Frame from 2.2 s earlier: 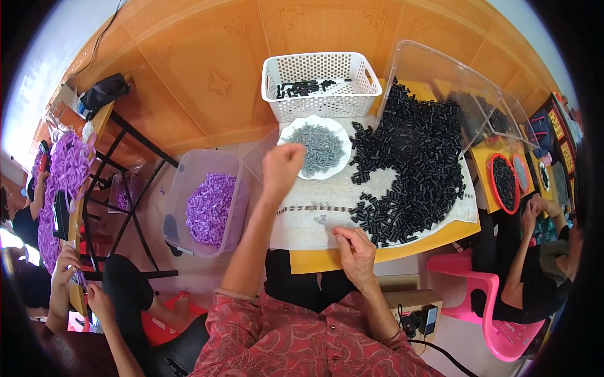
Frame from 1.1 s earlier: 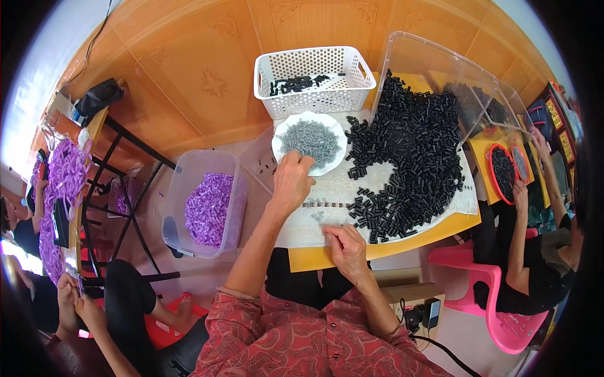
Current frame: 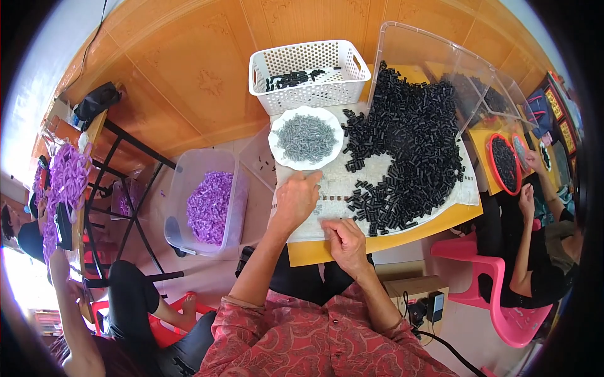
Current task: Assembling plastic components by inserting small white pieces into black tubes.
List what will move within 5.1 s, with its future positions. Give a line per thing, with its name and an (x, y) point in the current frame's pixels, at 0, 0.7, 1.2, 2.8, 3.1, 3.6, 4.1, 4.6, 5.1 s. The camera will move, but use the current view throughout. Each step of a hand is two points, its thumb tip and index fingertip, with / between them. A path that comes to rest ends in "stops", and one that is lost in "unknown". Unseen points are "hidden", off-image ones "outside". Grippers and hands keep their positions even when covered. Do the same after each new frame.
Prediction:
left hand: (315, 186)/(317, 177) (317, 172)/(316, 159) (316, 172)/(315, 164) (300, 193)/(308, 188) (306, 195)/(317, 190) (297, 193)/(300, 185) (301, 209)/(305, 201) (312, 220)/(314, 211) unknown
right hand: (330, 229)/(327, 224) (330, 230)/(327, 225) (330, 229)/(327, 225) (330, 230)/(327, 225) (330, 230)/(327, 225) (331, 229)/(328, 225) (333, 230)/(329, 225) (361, 200)/(360, 194) (378, 184)/(378, 179)

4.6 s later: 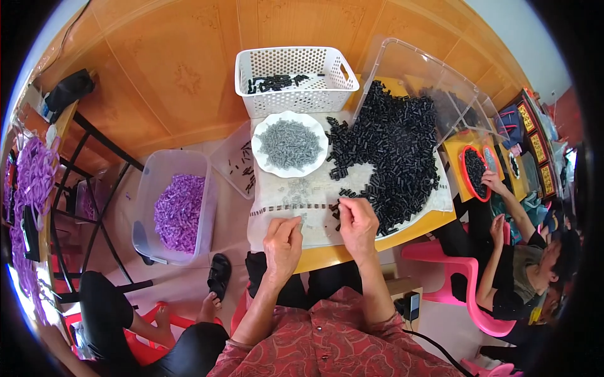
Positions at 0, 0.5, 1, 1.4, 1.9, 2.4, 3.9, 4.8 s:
black plastic tube: hidden hidden hidden (341, 193) (329, 208) (315, 227) (303, 225) (310, 228)
small translucent grey insert: (303, 218) (303, 220) (304, 221) (304, 222) (312, 227) (312, 231) hidden hidden
right hand: (344, 207)/(344, 202) (360, 191)/(360, 187) (348, 196)/(349, 190) (346, 196)/(347, 189) (336, 212)/(339, 210) (321, 232)/(323, 228) (322, 231)/(326, 228) (323, 235)/(325, 233)

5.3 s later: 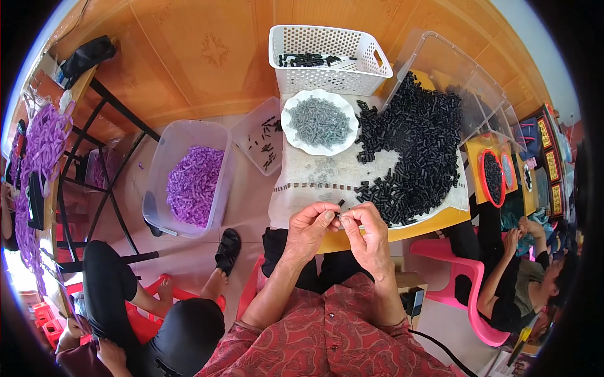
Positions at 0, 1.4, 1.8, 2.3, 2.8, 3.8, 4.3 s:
black plastic tube: hidden hidden hidden (386, 188) (360, 202) (348, 214) (346, 212)
left hand: (329, 213)/(336, 207) (337, 224)/(347, 212) (333, 221)/(340, 213) (329, 217)/(336, 204) (326, 218)/(331, 203) (331, 215)/(335, 202) (339, 219)/(341, 202)
right hand: (346, 218)/(349, 218) (349, 220)/(350, 221) (383, 190)/(385, 187) (383, 188)/(385, 186) (364, 208)/(366, 201) (350, 220)/(351, 213) (349, 217)/(351, 210)

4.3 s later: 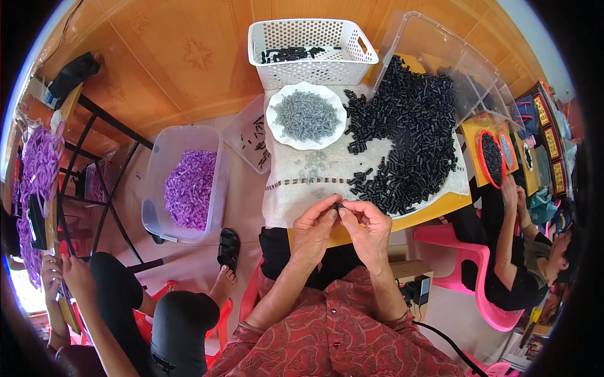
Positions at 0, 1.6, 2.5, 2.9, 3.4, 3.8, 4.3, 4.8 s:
black plastic tube: (341, 206) (346, 205) (337, 214) (335, 214) (333, 213) (331, 213) (330, 213) (334, 218)
left hand: (334, 214)/(335, 196) (316, 205)/(318, 195) (319, 207)/(324, 195) (320, 208)/(324, 196) (321, 209)/(326, 196) (321, 210)/(325, 195) (323, 211)/(327, 198) (328, 214)/(333, 200)
right hand: (343, 211)/(345, 203) (347, 212)/(352, 202) (339, 220)/(343, 213) (337, 224)/(341, 217) (336, 223)/(338, 217) (334, 222)/(337, 216) (333, 219)/(339, 215) (335, 221)/(345, 202)

